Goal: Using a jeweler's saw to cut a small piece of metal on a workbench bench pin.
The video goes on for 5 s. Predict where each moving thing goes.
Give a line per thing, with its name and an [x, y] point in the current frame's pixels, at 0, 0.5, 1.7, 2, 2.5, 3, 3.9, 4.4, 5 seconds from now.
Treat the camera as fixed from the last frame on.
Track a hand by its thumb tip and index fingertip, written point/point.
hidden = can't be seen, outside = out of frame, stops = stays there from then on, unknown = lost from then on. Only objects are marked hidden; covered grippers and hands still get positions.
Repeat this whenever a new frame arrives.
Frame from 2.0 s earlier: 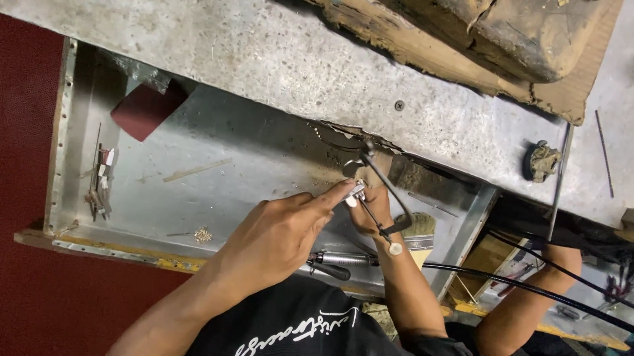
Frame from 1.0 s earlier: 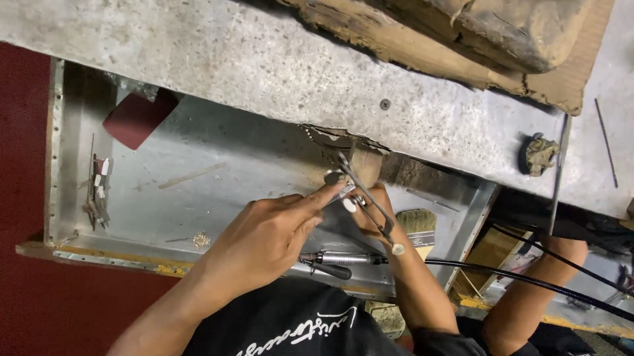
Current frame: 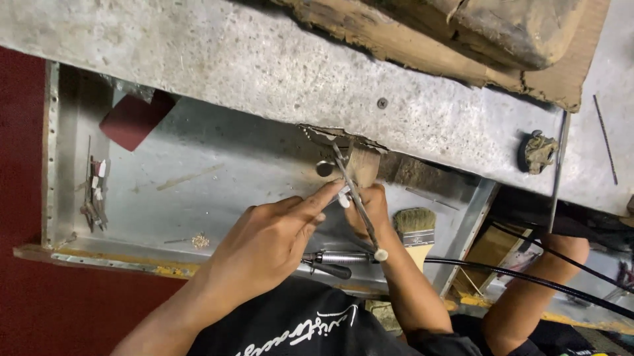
jeweler's saw: [357, 201] [362, 206] [353, 207] [353, 207] [346, 202] [335, 201] [373, 192] [373, 186] [372, 195]
left hand: [310, 227]/[338, 177] [316, 228]/[341, 181] [317, 229]/[338, 181] [315, 230]/[340, 180] [317, 233]/[336, 186] [316, 231]/[339, 184] [298, 236]/[325, 203] [301, 230]/[327, 196] [316, 230]/[339, 183]
right hand: [346, 193]/[366, 212] [349, 199]/[346, 210] [350, 201]/[346, 207] [351, 206]/[354, 216] [342, 192]/[353, 212] [340, 181]/[349, 205] [339, 195]/[336, 200] [342, 190]/[336, 188] [339, 185]/[334, 171]

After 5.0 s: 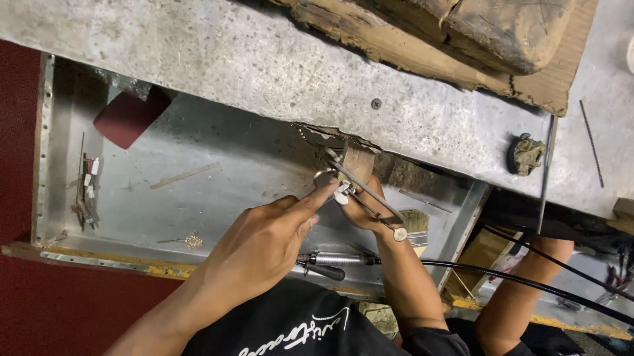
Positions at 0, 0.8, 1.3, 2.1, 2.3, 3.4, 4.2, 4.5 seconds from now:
jeweler's saw: [367, 195] [355, 201] [343, 200] [344, 203] [330, 194] [365, 179] [371, 185] [362, 197]
left hand: [311, 227]/[334, 180] [308, 224]/[332, 177] [307, 224]/[335, 176] [308, 225]/[332, 177] [311, 225]/[334, 183] [301, 236]/[324, 200] [314, 226]/[332, 190] [312, 225]/[335, 179]
right hand: [334, 184]/[330, 171] [339, 192]/[355, 198] [334, 185]/[335, 191] [338, 199]/[343, 209] [335, 196]/[341, 208] [328, 194]/[328, 205] [331, 193]/[328, 199] [336, 177]/[332, 176]

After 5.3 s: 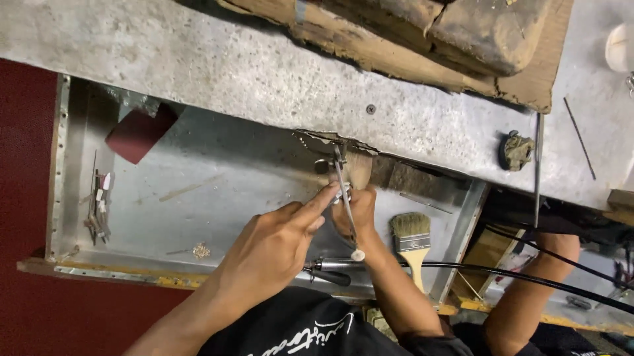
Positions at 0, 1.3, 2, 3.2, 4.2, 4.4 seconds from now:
jeweler's saw: [345, 200] [324, 190] [363, 186] [348, 197] [337, 191] [331, 184]
metal pliers gripping a small metal piece: [328, 204] [329, 200] [322, 215] [326, 204] [328, 214] [327, 217]
left hand: [314, 226]/[334, 182] [306, 226]/[337, 181] [307, 238]/[327, 204] [309, 229]/[332, 185] [325, 232]/[334, 188] [318, 234]/[331, 190]
right hand: [332, 185]/[337, 204] [338, 189]/[337, 200] [330, 202]/[330, 211] [336, 193]/[350, 212] [340, 199]/[339, 208] [336, 185]/[342, 200]

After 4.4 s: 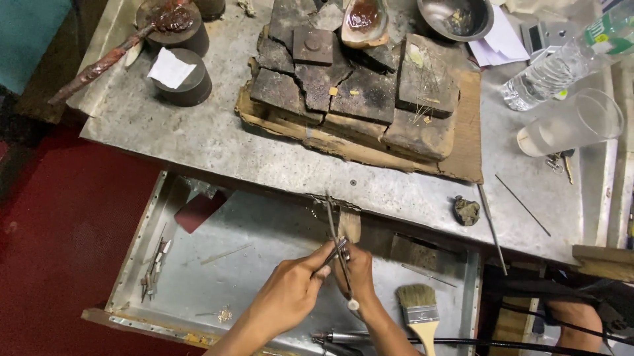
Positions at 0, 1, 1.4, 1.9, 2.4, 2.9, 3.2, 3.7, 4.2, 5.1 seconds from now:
jeweler's saw: [339, 252] [372, 241] [372, 243] [375, 248] [374, 265] [367, 273] [366, 275] [365, 269] [361, 266] [359, 273]
metal pliers gripping a small metal piece: [329, 258] [319, 244] [319, 240] [324, 243] stops
left hand: [322, 271]/[332, 239] [314, 253]/[328, 233] [313, 248]/[327, 231] [313, 259]/[333, 230] [312, 258]/[332, 229] [312, 263]/[328, 234] [312, 262]/[330, 233] [312, 265]/[329, 236] [312, 263]/[334, 231] [305, 268]/[332, 231]
right hand: [343, 254]/[348, 265] [329, 264]/[348, 275] [328, 265]/[346, 275] [330, 260]/[338, 267] [338, 259]/[343, 267] [344, 267]/[341, 273] [344, 265]/[341, 267] [344, 258]/[355, 278] [346, 258]/[356, 274] [346, 261]/[355, 279]

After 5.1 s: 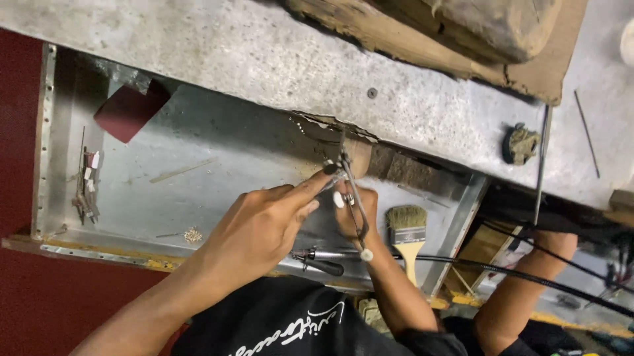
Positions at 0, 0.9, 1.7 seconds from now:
left hand: [291, 215]/[332, 169] [303, 216]/[330, 171] [311, 216]/[328, 176]

